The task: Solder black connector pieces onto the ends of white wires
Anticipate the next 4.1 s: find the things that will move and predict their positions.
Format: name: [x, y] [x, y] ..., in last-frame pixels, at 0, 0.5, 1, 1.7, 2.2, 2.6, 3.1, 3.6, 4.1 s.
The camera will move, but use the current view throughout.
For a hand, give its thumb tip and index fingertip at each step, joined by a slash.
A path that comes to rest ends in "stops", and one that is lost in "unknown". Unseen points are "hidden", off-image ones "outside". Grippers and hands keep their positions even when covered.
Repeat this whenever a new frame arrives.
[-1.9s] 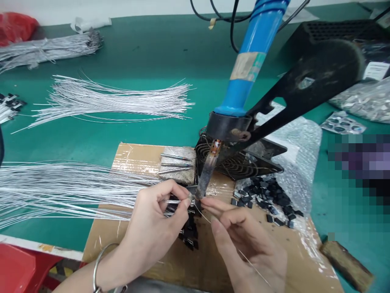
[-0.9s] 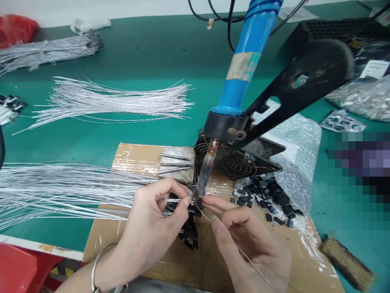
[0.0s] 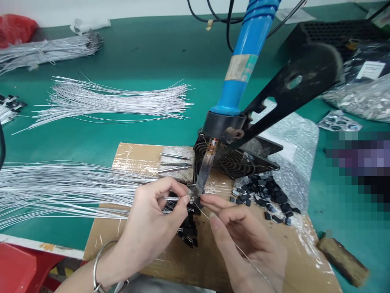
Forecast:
right hand: [211, 212]/[216, 231] [210, 212]/[215, 231] [210, 211]/[214, 230] [210, 212]/[214, 230] [210, 213]/[214, 231] [209, 212]/[213, 229] [209, 213]/[212, 230] [208, 213]/[211, 228] [206, 214]/[209, 226]

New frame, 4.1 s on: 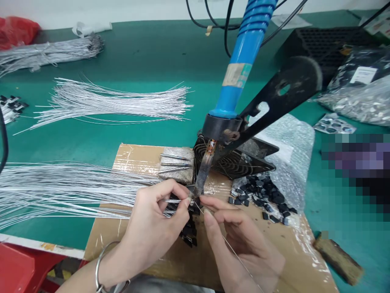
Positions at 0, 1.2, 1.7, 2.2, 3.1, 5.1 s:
left hand: [186, 201]/[189, 208] [186, 201]/[189, 210] [186, 201]/[191, 211] [184, 203]/[189, 211] [184, 201]/[189, 211] [158, 128]/[158, 119]

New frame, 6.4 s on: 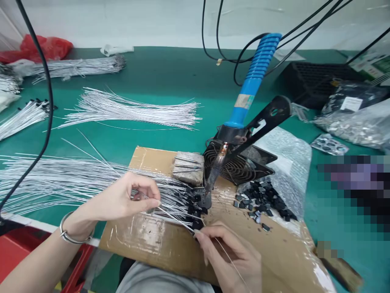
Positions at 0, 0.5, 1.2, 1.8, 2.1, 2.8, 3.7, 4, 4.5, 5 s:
thin silver solder wire: [227, 255] [228, 252] [249, 248] [234, 246] [234, 245] [233, 238] [233, 241] [232, 241] [233, 238] [232, 237]
pair of white wires: [129, 184] [130, 188] [119, 197] stops
left hand: [162, 205]/[156, 210] [172, 220]/[173, 218] [194, 214]/[187, 225] [198, 215]/[195, 227] [199, 216]/[192, 228] [196, 215]/[191, 228] [193, 213]/[192, 228] [193, 212]/[192, 226] [192, 207]/[188, 218] [191, 209]/[189, 222]
right hand: [199, 230]/[200, 244] [202, 229]/[201, 242] [235, 220]/[211, 218] [205, 221]/[201, 227] [207, 220]/[201, 221] [207, 219]/[201, 222] [206, 218]/[199, 223] [206, 217]/[199, 221] [208, 216]/[201, 214] [203, 215]/[199, 217]

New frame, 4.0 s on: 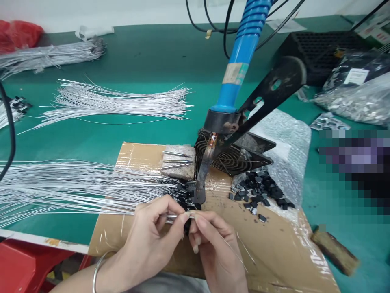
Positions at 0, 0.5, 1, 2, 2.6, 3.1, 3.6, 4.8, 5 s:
thin silver solder wire: [225, 242] [225, 240] [224, 238] [224, 242] [311, 263] [298, 262] [267, 255] [239, 246] [238, 246]
pair of white wires: [97, 208] [97, 208] [98, 207] [98, 208] [99, 207] [98, 206] [101, 205] [105, 205] [106, 205]
small black connector: [263, 217] [263, 217] [263, 217] [263, 217] [261, 216] [255, 211] [222, 211] [197, 214] [197, 214]
left hand: [183, 212]/[182, 227] [181, 207]/[179, 218] [181, 209]/[180, 223] [181, 211]/[183, 223] [178, 208]/[181, 213] [178, 208]/[181, 216] [181, 207]/[185, 215] [188, 213]/[189, 223] [189, 213]/[190, 223]
right hand: [197, 217]/[190, 221] [199, 218]/[191, 214] [193, 216]/[189, 217] [196, 218]/[189, 218] [266, 220]/[270, 217] [260, 221]/[264, 219] [224, 214]/[226, 216] [200, 215]/[196, 210] [200, 215]/[196, 213]

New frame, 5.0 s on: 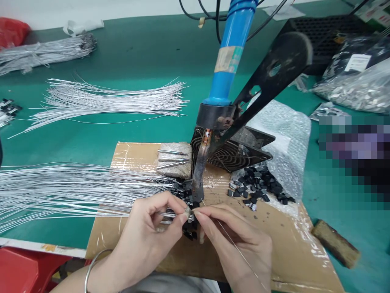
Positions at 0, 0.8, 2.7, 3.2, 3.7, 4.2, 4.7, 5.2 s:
thin silver solder wire: [236, 247] [234, 243] hidden hidden hidden [233, 247] [233, 240] [233, 239]
pair of white wires: [97, 211] [96, 210] [99, 209] [89, 210] [91, 210] [98, 209] [98, 205] [98, 204]
small black connector: [193, 216] [191, 204] [186, 194] [181, 196] [184, 200] [192, 200] [192, 194] [193, 193]
light blue smartphone: [356, 148] [356, 148] hidden hidden [312, 160] stops
left hand: [186, 213]/[187, 224] [183, 204]/[185, 212] [179, 191]/[177, 197] [179, 195]/[178, 200] [180, 198]/[180, 204] [182, 199]/[185, 206] [184, 194]/[187, 200] [185, 194]/[187, 200]
right hand: [197, 216]/[193, 214] [226, 216]/[223, 229] unknown

